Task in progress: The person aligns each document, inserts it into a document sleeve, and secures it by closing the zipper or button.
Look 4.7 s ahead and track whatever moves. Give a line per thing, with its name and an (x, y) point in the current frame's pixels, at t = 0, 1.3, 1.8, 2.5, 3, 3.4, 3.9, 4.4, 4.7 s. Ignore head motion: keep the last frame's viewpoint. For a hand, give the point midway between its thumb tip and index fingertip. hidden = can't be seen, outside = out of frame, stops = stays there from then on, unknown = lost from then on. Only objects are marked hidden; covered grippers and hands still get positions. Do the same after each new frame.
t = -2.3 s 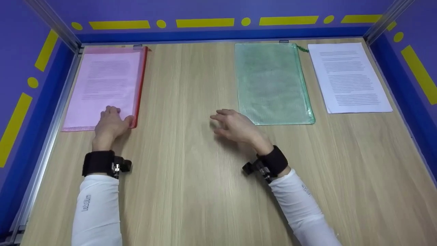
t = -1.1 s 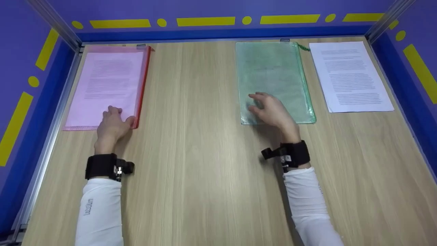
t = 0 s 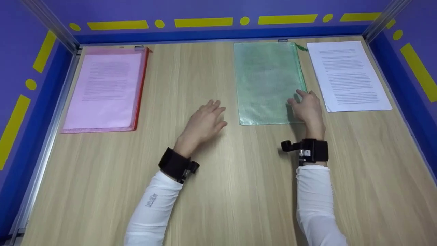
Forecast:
green mesh zipper sleeve: (272, 83) (231, 86) (222, 93) (219, 93) (220, 93) (222, 97) (221, 104) (218, 112) (217, 114)
left hand: (227, 118) (218, 127) (218, 124) (221, 128) (225, 129) (230, 134) (206, 111) (181, 102) (182, 106)
right hand: (295, 97) (259, 106) (254, 108) (269, 97) (260, 100) (258, 105) (258, 107) (253, 111) (253, 112)

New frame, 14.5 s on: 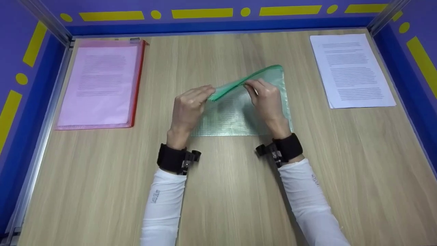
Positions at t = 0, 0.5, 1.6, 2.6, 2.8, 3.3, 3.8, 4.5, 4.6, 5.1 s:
green mesh zipper sleeve: (242, 105) (242, 106) (238, 108) (234, 108) (233, 108) (230, 108) stops
left hand: (215, 94) (215, 95) (207, 92) (197, 89) (195, 89) (187, 88) (185, 88) stops
right hand: (247, 87) (250, 86) (264, 81) (276, 79) (278, 78) (285, 77) (291, 77) (297, 78) stops

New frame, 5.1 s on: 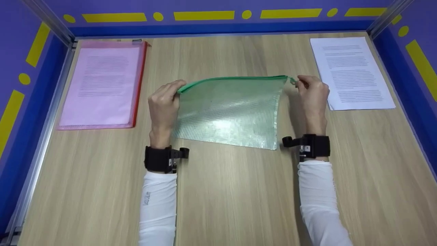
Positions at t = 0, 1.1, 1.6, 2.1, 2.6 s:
green mesh zipper sleeve: (229, 111) (233, 115) (232, 121) (229, 104) (235, 67)
left hand: (183, 88) (190, 90) (191, 87) (181, 81) (202, 90)
right hand: (300, 81) (255, 89) (253, 96) (258, 90) (273, 80)

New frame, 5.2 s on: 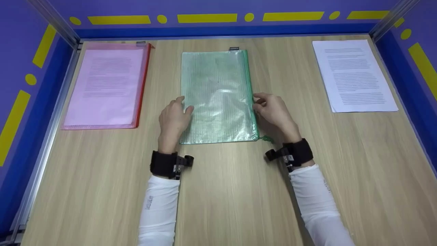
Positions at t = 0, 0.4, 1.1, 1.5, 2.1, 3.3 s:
green mesh zipper sleeve: (218, 96) (217, 96) (212, 94) (207, 92) (204, 92) (204, 92)
left hand: (192, 105) (217, 117) (212, 120) (208, 118) (212, 120) (212, 120)
right hand: (255, 104) (251, 116) (246, 119) (241, 118) (243, 114) (330, 89)

